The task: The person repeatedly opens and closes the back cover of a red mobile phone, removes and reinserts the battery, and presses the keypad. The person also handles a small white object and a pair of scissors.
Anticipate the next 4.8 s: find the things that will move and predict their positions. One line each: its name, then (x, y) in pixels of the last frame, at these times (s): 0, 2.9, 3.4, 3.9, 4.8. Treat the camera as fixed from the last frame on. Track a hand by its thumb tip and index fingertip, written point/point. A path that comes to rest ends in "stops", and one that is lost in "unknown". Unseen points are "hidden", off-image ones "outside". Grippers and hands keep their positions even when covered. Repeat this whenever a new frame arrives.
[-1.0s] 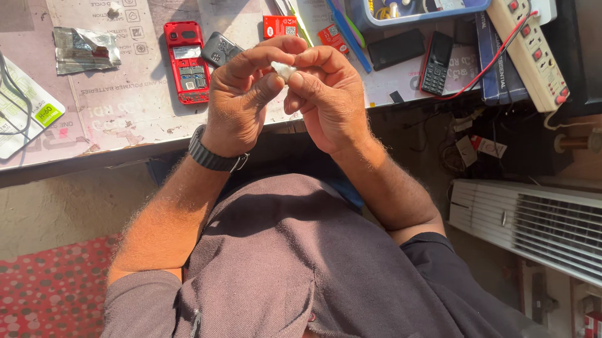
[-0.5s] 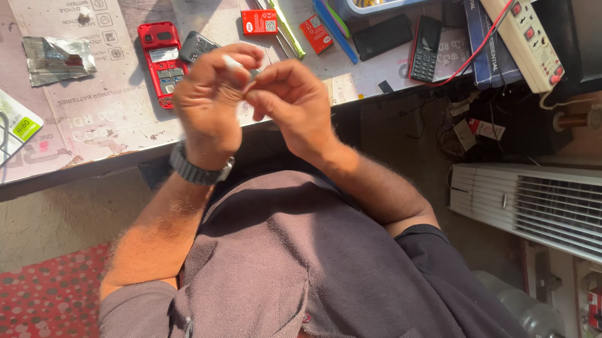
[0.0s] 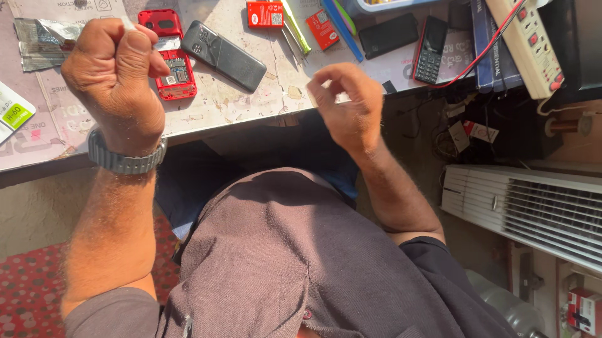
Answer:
small white object: (128, 24) hidden hidden hidden outside
pink-handled scissors: hidden hidden hidden outside (279, 48)
left hand: (137, 32)/(147, 44) (50, 43)/(26, 23) (156, 53)/(131, 33) (104, 51)/(122, 59) (237, 0)/outside

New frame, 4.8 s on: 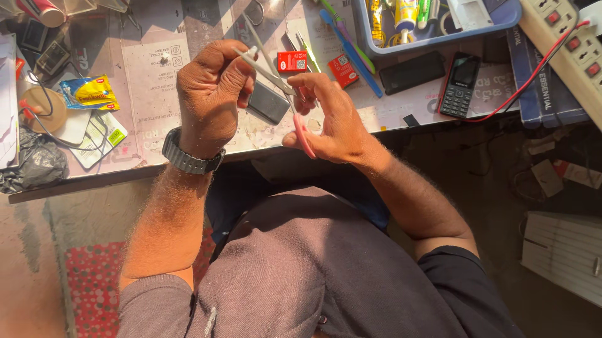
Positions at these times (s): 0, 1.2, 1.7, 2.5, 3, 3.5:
small white object: (249, 54) (244, 72) (247, 74) (250, 77) hidden hidden
pink-handled scissors: (286, 90) (280, 101) (280, 106) (275, 115) (279, 118) (273, 113)
left hand: (245, 60)/(253, 58) (239, 76)/(247, 78) (262, 96)/(265, 94) (246, 84)/(250, 87) (263, 106)/(271, 103) (242, 84)/(250, 89)
right hand: (285, 145)/(294, 82) (274, 138)/(289, 102) (272, 161)/(287, 105) (267, 140)/(283, 116) (268, 156)/(288, 117) (264, 137)/(282, 114)

